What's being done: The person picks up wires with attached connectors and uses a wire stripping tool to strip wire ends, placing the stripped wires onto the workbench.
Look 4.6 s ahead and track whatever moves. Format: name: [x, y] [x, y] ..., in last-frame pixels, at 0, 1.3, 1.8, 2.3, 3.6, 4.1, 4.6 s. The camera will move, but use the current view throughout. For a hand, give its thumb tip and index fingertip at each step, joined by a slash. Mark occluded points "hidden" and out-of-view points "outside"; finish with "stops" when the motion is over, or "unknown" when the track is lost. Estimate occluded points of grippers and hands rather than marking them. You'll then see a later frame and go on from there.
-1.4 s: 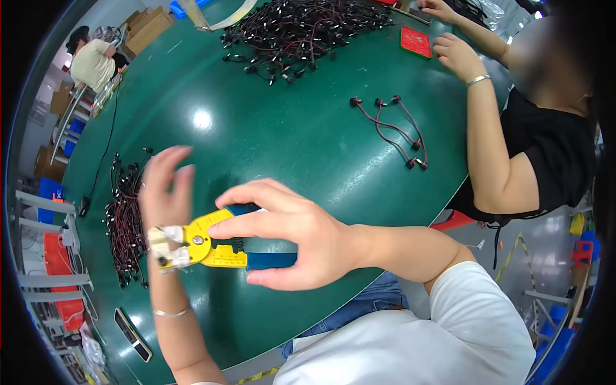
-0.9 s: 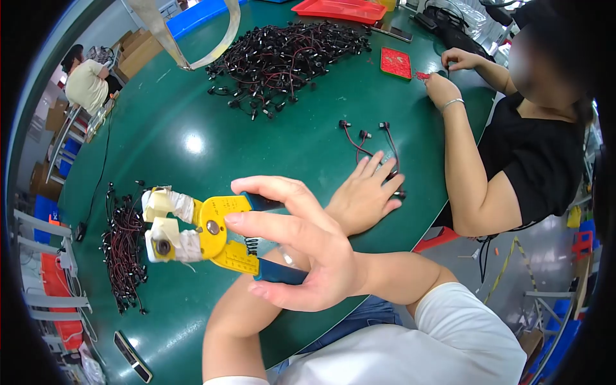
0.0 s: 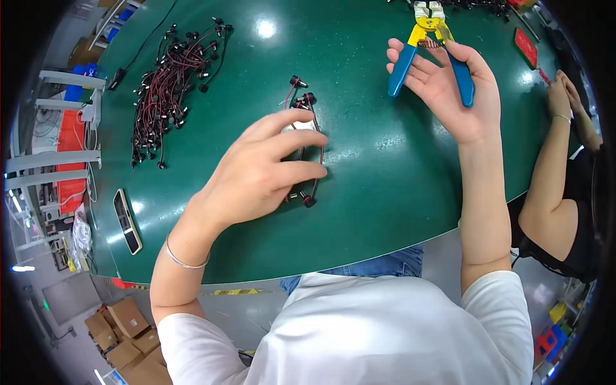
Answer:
yellow wire stripper with blue handles: [430, 40] [355, 85] [351, 87] [352, 88] [416, 39] [368, 94] [367, 102]
red-black wire with connectors: [321, 152] [221, 80] [220, 84] [198, 90] outside outside outside
left hand: [297, 176]/[316, 163] [266, 37]/[278, 18] [281, 46]/[293, 30] [282, 51]/[298, 41] [322, 78]/[336, 65] [292, 76]/[299, 53] [298, 92]/[306, 66]
right hand: [452, 42]/[418, 35] [374, 133]/[347, 63] [364, 135]/[342, 67] [373, 142]/[341, 64] [420, 62]/[415, 25] [396, 144]/[352, 75] [399, 150]/[349, 89]

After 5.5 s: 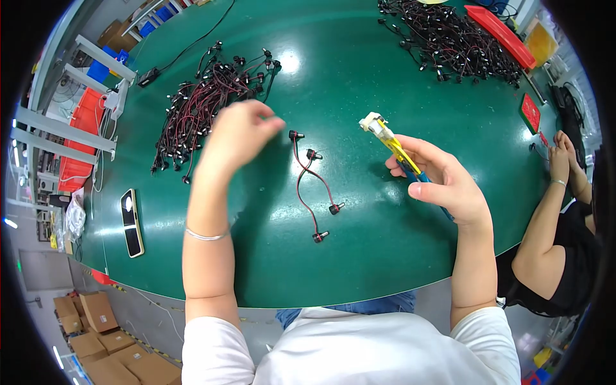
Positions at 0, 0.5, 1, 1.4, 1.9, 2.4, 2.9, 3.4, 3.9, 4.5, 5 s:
yellow wire stripper with blue handles: [400, 156] [388, 168] [390, 168] [394, 175] [440, 124] [447, 120] [401, 162] stops
red-black wire with connectors: [314, 173] [309, 144] [337, 180] [340, 188] [399, 105] [405, 104] [394, 74] [390, 73] [420, 100] [388, 78] hidden
left hand: [275, 125]/[266, 115] [319, 131]/[321, 117] [340, 142]/[348, 129] [348, 145]/[355, 136] [370, 143]/[380, 147] [364, 138]/[371, 136] [348, 117]/[352, 110] [354, 127]/[360, 115] [362, 133]/[370, 119] [340, 113]/[344, 100] [298, 157]/[299, 133]
right hand: [411, 193]/[391, 139] [400, 204]/[383, 147] [400, 212]/[381, 150] [404, 215]/[380, 151] [442, 149]/[431, 110] [449, 139]/[440, 107] [408, 199]/[392, 141] [404, 202]/[391, 143] [410, 208]/[392, 144] [405, 200]/[389, 141] [407, 197]/[391, 141]

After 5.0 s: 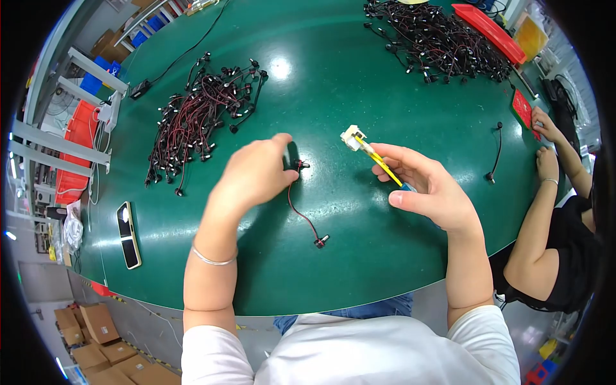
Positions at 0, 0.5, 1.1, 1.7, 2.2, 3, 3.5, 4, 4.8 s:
yellow wire stripper with blue handles: [383, 165] [375, 173] [377, 178] [381, 172] [378, 177] [418, 120] hidden hidden [400, 158]
red-black wire with connectors: [293, 206] [312, 202] [307, 191] [319, 206] [296, 218] hidden hidden hidden hidden
left hand: [285, 166]/[285, 143] [309, 155]/[317, 136] [323, 143]/[335, 137] [332, 145]/[345, 130] [323, 146]/[337, 135] [377, 149]/[377, 138] unknown
right hand: [391, 201]/[374, 147] [385, 206]/[371, 155] [383, 213]/[368, 157] [389, 215]/[374, 152] [383, 217]/[366, 155] [404, 164]/[408, 120] unknown

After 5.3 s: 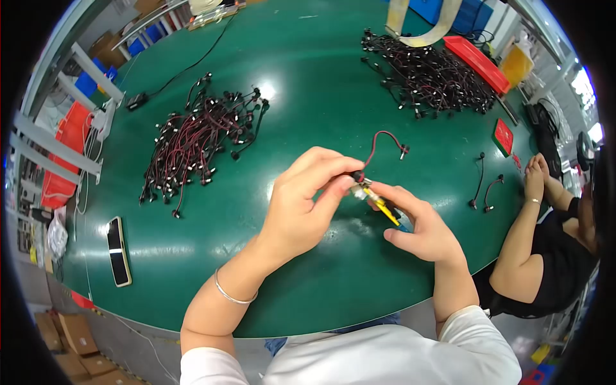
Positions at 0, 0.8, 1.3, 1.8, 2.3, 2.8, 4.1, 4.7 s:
yellow wire stripper with blue handles: [382, 206] [391, 210] [387, 210] [368, 216] [367, 216] [367, 216] [360, 232] [394, 167]
red-black wire with connectors: [376, 138] [382, 142] [387, 147] [287, 83] hidden hidden hidden hidden
red-black wire with connectors: [488, 190] [488, 190] [488, 190] [488, 190] [488, 190] [470, 164] [297, 236] [293, 232]
red-black wire with connectors: [481, 180] [481, 180] [481, 180] [481, 180] [481, 180] [454, 151] [267, 213] [267, 213]
left hand: [343, 181]/[358, 166] [352, 182]/[363, 168] [351, 184]/[364, 169] [246, 132]/[251, 114] [278, 208]/[281, 176] [297, 222]/[302, 205] [303, 186]/[302, 172] [292, 180]/[295, 159]
right hand: [391, 236]/[372, 184] [395, 236]/[375, 183] [393, 240]/[372, 190] [382, 243]/[368, 196] [401, 207]/[414, 170] [454, 173]/[454, 164] [375, 254]/[373, 208] [380, 215]/[375, 160]

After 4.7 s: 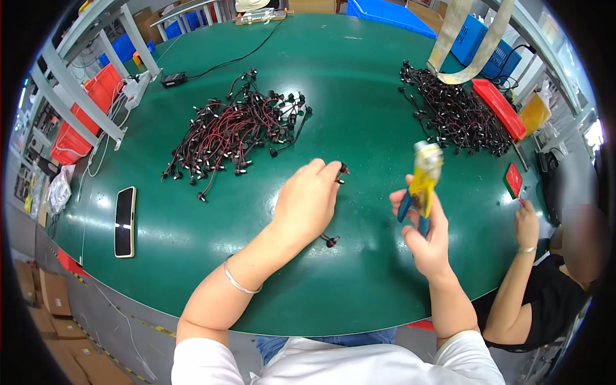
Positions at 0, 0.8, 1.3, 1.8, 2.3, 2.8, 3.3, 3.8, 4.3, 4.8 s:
yellow wire stripper with blue handles: [422, 190] [389, 210] [389, 213] [393, 213] [423, 184] [425, 186] [428, 177] [396, 212] [384, 219] [386, 217]
red-black wire with connectors: [322, 234] [337, 246] [340, 255] [335, 261] [373, 174] [391, 176] [387, 153] [331, 113] [400, 178] [390, 172]
left hand: [332, 186]/[338, 167] [343, 185]/[359, 164] [350, 200]/[363, 175] [351, 194]/[367, 173] [350, 201]/[353, 179] [378, 220]/[380, 214] [356, 180]/[364, 175] [282, 131]/[293, 125] [362, 187]/[367, 181] [360, 189]/[368, 178]
right hand: [405, 229]/[409, 181] [396, 243]/[388, 192] [396, 247]/[385, 195] [398, 250]/[383, 197] [420, 222]/[418, 177] [424, 224]/[416, 182] [425, 213]/[420, 178] [401, 244]/[395, 199] [393, 252]/[387, 204] [392, 249]/[386, 205]

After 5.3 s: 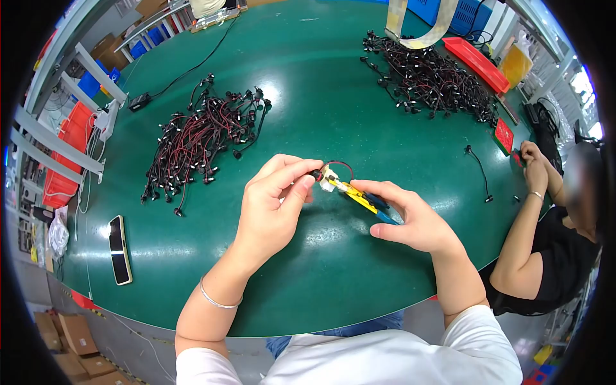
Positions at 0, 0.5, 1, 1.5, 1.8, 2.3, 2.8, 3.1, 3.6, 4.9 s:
yellow wire stripper with blue handles: [359, 197] [359, 201] [354, 204] [358, 191] [333, 221] [342, 201] [345, 201] [346, 200] [351, 193] [361, 203]
red-black wire with connectors: [287, 200] [287, 200] [287, 200] [297, 191] [297, 199] [296, 213] [321, 242] [296, 218] [294, 214] [319, 185]
left hand: [310, 179]/[321, 163] [311, 184]/[323, 166] [297, 170]/[306, 152] [299, 185]/[303, 160] [291, 187]/[301, 165] [289, 178]/[293, 151] [310, 186]/[319, 164] [296, 175]/[297, 158] [291, 174]/[294, 158] [315, 185]/[323, 168]
right hand: [373, 235]/[357, 185] [372, 237]/[353, 187] [368, 239]/[348, 191] [366, 226]/[353, 184] [354, 251]/[341, 203] [357, 236]/[350, 191] [359, 236]/[351, 193] [361, 235]/[352, 194] [364, 226]/[359, 182] [379, 234]/[357, 190]

